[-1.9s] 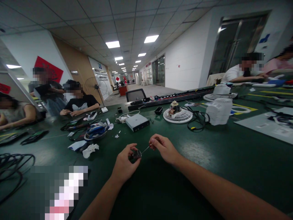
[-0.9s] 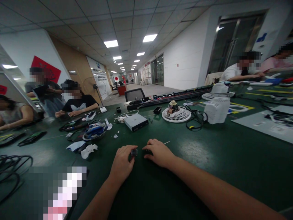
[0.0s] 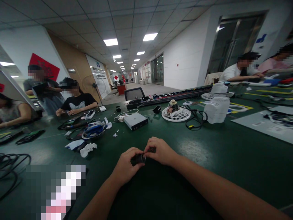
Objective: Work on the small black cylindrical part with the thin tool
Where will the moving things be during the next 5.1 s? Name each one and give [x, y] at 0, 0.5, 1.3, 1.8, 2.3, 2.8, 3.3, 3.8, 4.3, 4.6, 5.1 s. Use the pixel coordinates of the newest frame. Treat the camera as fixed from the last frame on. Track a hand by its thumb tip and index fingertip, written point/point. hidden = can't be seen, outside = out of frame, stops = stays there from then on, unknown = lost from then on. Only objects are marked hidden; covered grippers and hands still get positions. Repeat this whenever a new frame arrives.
small black cylindrical part: [138, 159] [139, 160] [139, 161] [134, 152] [128, 150] [130, 152] [132, 155] stops
thin red-handled screwdriver: [153, 149] [154, 148] [153, 150] [151, 140] [150, 140] [147, 144] [147, 144] [147, 142] [147, 143] [148, 143] [160, 140]
small round metal insert: [144, 156] [144, 158] [140, 154] [137, 151] [132, 148] [134, 150] [136, 152] [137, 152] [137, 152] [138, 151] [140, 150]
left hand: [142, 164]/[144, 156] [143, 164]/[148, 154] [143, 164]/[149, 156] [137, 155]/[138, 148] [132, 151]/[131, 144] [133, 153]/[134, 147] [136, 155]/[138, 148] stops
right hand: [144, 157]/[145, 154] [145, 157]/[148, 155] [144, 161]/[147, 156] [147, 145]/[145, 138] [149, 139]/[150, 138] [147, 142]/[147, 143] [147, 141]/[146, 143] [148, 139]/[147, 141] [146, 141]/[146, 143] [148, 140]/[147, 143] [151, 144]/[149, 140]

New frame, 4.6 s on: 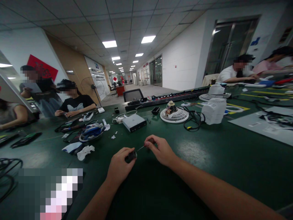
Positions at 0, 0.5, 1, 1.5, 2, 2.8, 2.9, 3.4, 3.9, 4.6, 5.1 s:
small black cylindrical part: [130, 157] [130, 157] [131, 158] [133, 160] [134, 161] [136, 163] [136, 162] [129, 155] stops
thin red-handled screwdriver: [146, 145] [159, 142] [150, 149] [149, 153] [150, 154] [150, 152] [151, 152] [155, 136] [146, 146] stops
left hand: [134, 157]/[136, 150] [133, 158]/[135, 150] [135, 159]/[138, 151] [138, 162]/[139, 149] [139, 163]/[141, 151] [140, 163]/[145, 153] [140, 163]/[144, 153] [133, 156]/[133, 145] [134, 158]/[135, 148] stops
right hand: [146, 142]/[146, 145] [150, 146]/[148, 142] [143, 151]/[141, 151] [142, 156]/[138, 156] [142, 160]/[140, 159] [143, 159]/[144, 156] [144, 158]/[143, 156] [152, 137]/[148, 137] [146, 142]/[145, 145] [148, 142]/[147, 146] [145, 144]/[144, 146]

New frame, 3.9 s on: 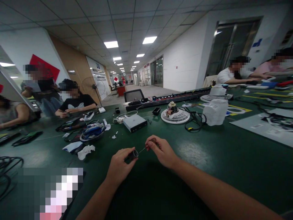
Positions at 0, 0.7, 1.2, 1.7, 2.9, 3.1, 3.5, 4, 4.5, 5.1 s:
small black cylindrical part: [131, 157] [131, 156] [131, 157] [132, 158] [134, 159] [133, 159] [133, 159] [131, 159] [134, 159] [135, 162]
thin red-handled screwdriver: [147, 147] [148, 146] [146, 147] [147, 148] [148, 149] [146, 148] [149, 147] [154, 150] [151, 153] [151, 152]
small round metal insert: [136, 154] [135, 154] [135, 154] [136, 155] [137, 156] [136, 157] [145, 155] [144, 155] [142, 154] [141, 159]
left hand: [135, 159]/[136, 149] [135, 158]/[136, 149] [135, 157]/[136, 148] [135, 159]/[138, 150] [137, 160]/[139, 151] [137, 161]/[139, 152] [135, 161]/[139, 152] [134, 160]/[138, 150] [137, 162]/[138, 147] [140, 165]/[142, 150]
right hand: [147, 142]/[146, 145] [148, 142]/[147, 146] [146, 145]/[144, 146] [147, 145]/[145, 148] [147, 144]/[146, 148] [146, 145]/[145, 148] [146, 144]/[146, 148] [146, 157]/[145, 154] [144, 155]/[141, 154] [143, 159]/[143, 157]

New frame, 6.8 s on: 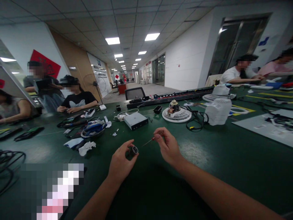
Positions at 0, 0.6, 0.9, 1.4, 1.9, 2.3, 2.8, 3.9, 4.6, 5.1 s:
thin red-handled screwdriver: [153, 139] [148, 142] [147, 142] [154, 145] [152, 147] [150, 148] [152, 149] [150, 140] [147, 143] [146, 146]
small round metal insert: [135, 150] [136, 151] [137, 151] [144, 154] [142, 146] [141, 150] [140, 153] [136, 150] [135, 152] [136, 153]
left hand: [135, 154]/[133, 141] [136, 156]/[135, 142] [136, 156]/[135, 142] [130, 157]/[138, 145] [133, 156]/[137, 146] [137, 156]/[139, 146] [141, 158]/[142, 147] [135, 154]/[136, 148] [135, 154]/[135, 150] [134, 155]/[137, 151]
right hand: [154, 134]/[152, 136] [149, 137]/[147, 140] [148, 139]/[147, 141] [145, 148]/[143, 145] [144, 148]/[141, 148] [143, 151]/[142, 148] [142, 153]/[140, 153] [152, 134]/[151, 136] [148, 140]/[147, 143] [146, 143]/[145, 145]

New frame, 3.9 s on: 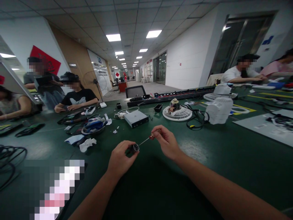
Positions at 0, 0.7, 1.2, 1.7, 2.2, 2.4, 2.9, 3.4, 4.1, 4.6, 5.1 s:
small black cylindrical part: [132, 150] [133, 150] [133, 151] [134, 151] [132, 152] [132, 152] [136, 154] [137, 154] [132, 150] [133, 151] [133, 152]
thin red-handled screwdriver: [151, 137] [148, 141] [147, 144] [151, 140] [153, 147] [150, 147] [151, 147] [152, 147] [156, 134] [149, 139] [149, 142]
small round metal insert: [136, 147] [136, 149] [137, 150] [142, 152] [142, 152] [143, 151] [140, 151] [141, 151] [136, 148] [137, 149] [138, 150]
left hand: [135, 151]/[136, 146] [135, 151]/[136, 147] [135, 152]/[138, 148] [130, 153]/[138, 146] [129, 153]/[137, 145] [130, 154]/[137, 145] [136, 156]/[141, 143] [139, 156]/[143, 145] [135, 152]/[136, 140] [135, 153]/[137, 141] [136, 154]/[139, 143]
right hand: [153, 132]/[151, 133] [149, 138]/[147, 140] [147, 141]/[146, 142] [148, 141]/[145, 141] [144, 154]/[141, 150] [145, 153]/[142, 151] [141, 153]/[140, 150] [142, 152]/[142, 152] [151, 134]/[146, 131] [149, 135]/[148, 137] [149, 136]/[148, 140]

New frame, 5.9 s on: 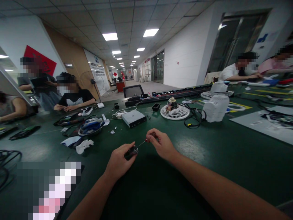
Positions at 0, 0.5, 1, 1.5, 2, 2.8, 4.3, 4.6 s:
small black cylindrical part: [131, 152] [132, 152] [129, 150] [133, 152] [136, 154] [135, 157] [130, 149] [130, 149]
thin red-handled screwdriver: [147, 140] [147, 140] [153, 144] [150, 147] [150, 146] [149, 150] [146, 141] [146, 142]
small round metal insert: [136, 150] [147, 152] [146, 149] [140, 153] [139, 151] [139, 154] [134, 147] [134, 146]
right hand: [146, 136]/[146, 139] [148, 135]/[147, 139] [144, 152]/[144, 145] [141, 154]/[141, 151] [142, 149]/[141, 151] [142, 155]/[142, 155] [145, 140]/[144, 141] [145, 140]/[144, 141]

